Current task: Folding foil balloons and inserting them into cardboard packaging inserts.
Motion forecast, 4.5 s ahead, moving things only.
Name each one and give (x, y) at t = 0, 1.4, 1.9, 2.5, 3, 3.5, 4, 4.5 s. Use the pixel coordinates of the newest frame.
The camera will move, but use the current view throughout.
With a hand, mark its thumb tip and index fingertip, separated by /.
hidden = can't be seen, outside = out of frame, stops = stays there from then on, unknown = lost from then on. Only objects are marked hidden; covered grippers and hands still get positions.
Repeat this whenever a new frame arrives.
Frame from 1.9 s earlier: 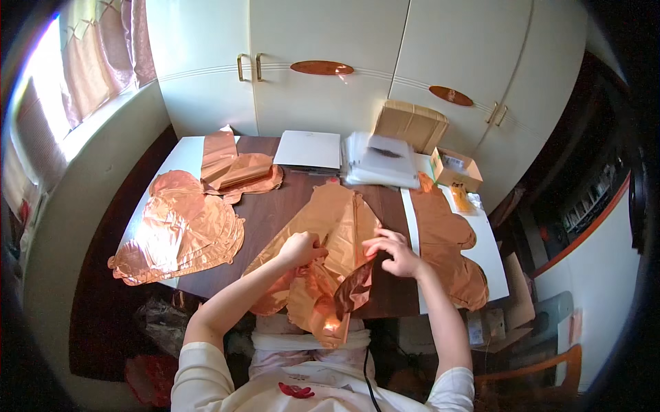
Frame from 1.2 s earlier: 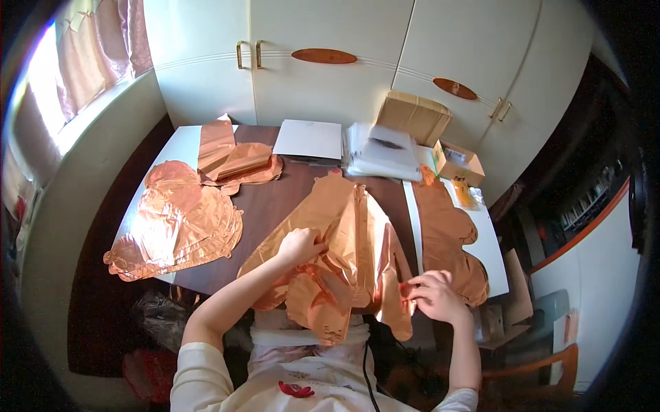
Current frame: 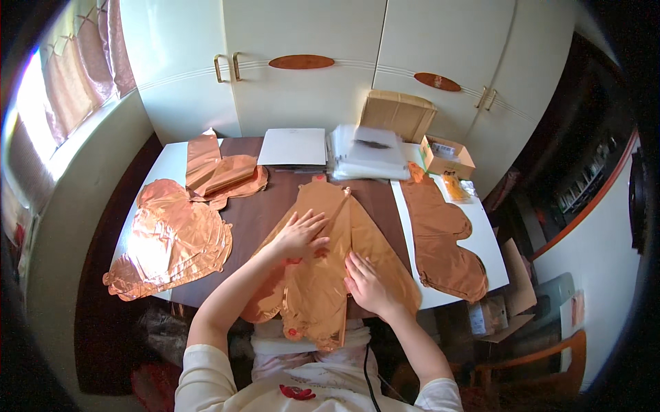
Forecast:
left hand: (328, 241)/(325, 219) (285, 285)/(277, 246) (294, 283)/(287, 246) (298, 280)/(291, 247) (338, 249)/(338, 231) (338, 219)/(331, 194) (340, 222)/(331, 192) (332, 212)/(319, 192)
right hand: (346, 279)/(347, 258) (325, 253)/(337, 226) unknown

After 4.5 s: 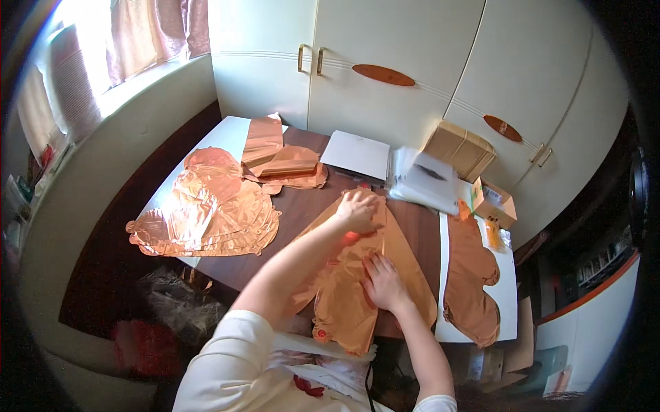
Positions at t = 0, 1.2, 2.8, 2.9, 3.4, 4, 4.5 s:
left hand: (380, 227)/(373, 205) (302, 293)/(295, 293) (328, 254)/(327, 236) (330, 251)/(328, 234) (338, 251)/(342, 226) (341, 255)/(343, 226) (343, 234)/(345, 201)
right hand: (364, 279)/(366, 257) (360, 278)/(367, 255) (362, 301)/(368, 305) (361, 301)/(368, 305) (362, 292)/(371, 294) (333, 295)/(331, 272) (335, 295)/(331, 275)

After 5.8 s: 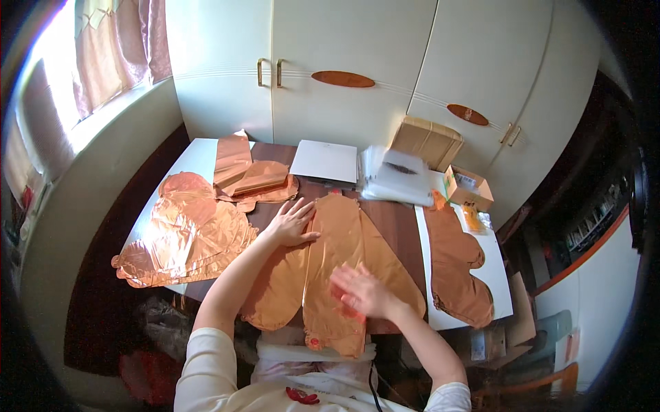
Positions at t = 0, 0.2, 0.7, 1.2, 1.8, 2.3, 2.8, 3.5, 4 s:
narrow folded copper foil balloon: (334, 272) (337, 272) (339, 280) (342, 289) (342, 289) (339, 297) (339, 298) (345, 279) (343, 250)
white cardboard insert with hang slot: (325, 161) (325, 161) (329, 162) (338, 227) (338, 252) (337, 251) (337, 251) (340, 243) (308, 240)
left hand: (316, 236)/(311, 206) (315, 216)/(313, 196) (304, 178)/(301, 178) (303, 243)/(306, 236) (308, 282)/(310, 274) (301, 289)/(310, 278) (305, 287)/(310, 278) (307, 297)/(310, 279) (314, 277)/(306, 275)
right hand: (339, 300)/(329, 276) (353, 272)/(354, 245) unknown

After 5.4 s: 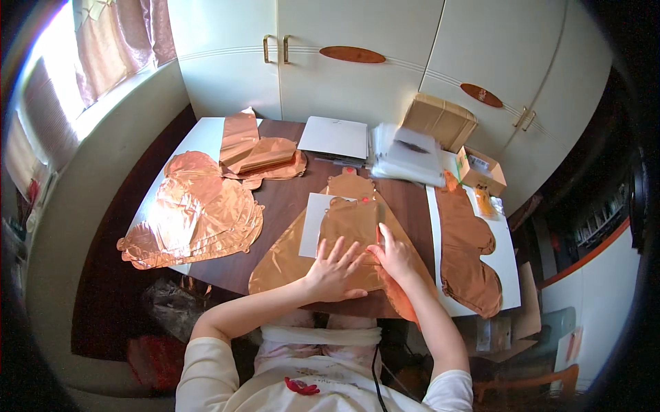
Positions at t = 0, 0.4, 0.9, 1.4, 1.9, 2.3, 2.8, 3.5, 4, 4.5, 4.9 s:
narrow folded copper foil balloon: (349, 229) (348, 228) (348, 225) (348, 222) (347, 225) (346, 224) (351, 221) (350, 222) (351, 191) (350, 208) (346, 201)
white cardboard insert with hang slot: (312, 226) (311, 225) (313, 226) (311, 226) (311, 226) (311, 226) (313, 225) (392, 164) (350, 251) (352, 263) (350, 261)
right hand: (366, 247)/(382, 223) (362, 261)/(380, 229) (368, 237)/(382, 213) (368, 209)/(374, 198) (349, 238)/(354, 214) (361, 204)/(369, 182) (378, 201)/(380, 198) (444, 162)/(441, 158) (394, 224)/(391, 222) (371, 219)/(370, 213) (362, 216)/(360, 210)

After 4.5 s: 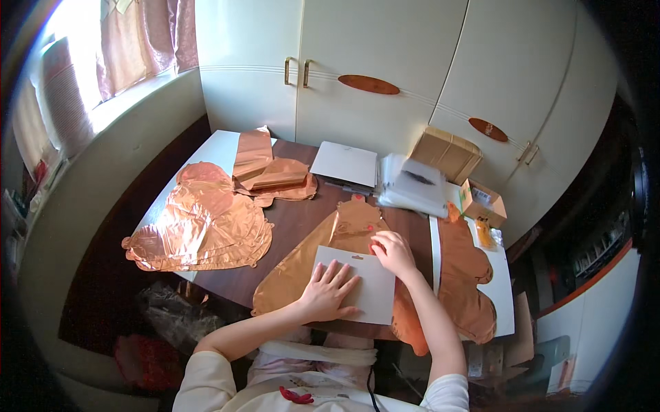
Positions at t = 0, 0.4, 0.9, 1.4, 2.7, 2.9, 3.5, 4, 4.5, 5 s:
white cardboard insert with hang slot: (355, 285) (353, 283) hidden hidden (350, 284) (353, 284) (353, 283) (332, 306) (292, 297) (271, 270)
right hand: (376, 245)/(376, 239) (367, 241)/(366, 235) (338, 217)/(342, 221) (336, 218)/(339, 220) (330, 213)/(349, 189) (344, 202)/(357, 188) (372, 237)/(387, 217) (372, 243)/(384, 221) (352, 284)/(351, 273) (356, 281)/(347, 267)

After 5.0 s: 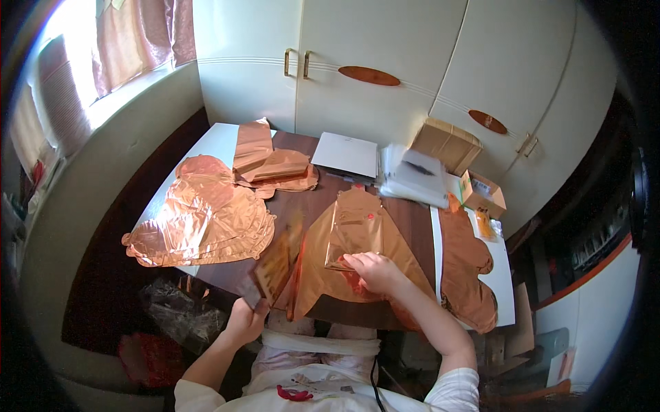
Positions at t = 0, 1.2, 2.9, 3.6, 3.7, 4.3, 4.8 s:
narrow folded copper foil balloon: (354, 233) (353, 237) (351, 241) (353, 241) (361, 241) (352, 246) (349, 292)
white cardboard insert with hang slot: (273, 263) (338, 291) (344, 299) (349, 299) (350, 299) (345, 303) (335, 307)
left hand: (264, 300)/(272, 290) (322, 316)/(339, 292) (365, 316)/(363, 288) unknown
right hand: (358, 272)/(350, 257) (344, 322)/(345, 305) (370, 258)/(369, 242) (361, 248)/(372, 226) (358, 257)/(367, 234) (367, 264)/(372, 261) (368, 288)/(367, 284)

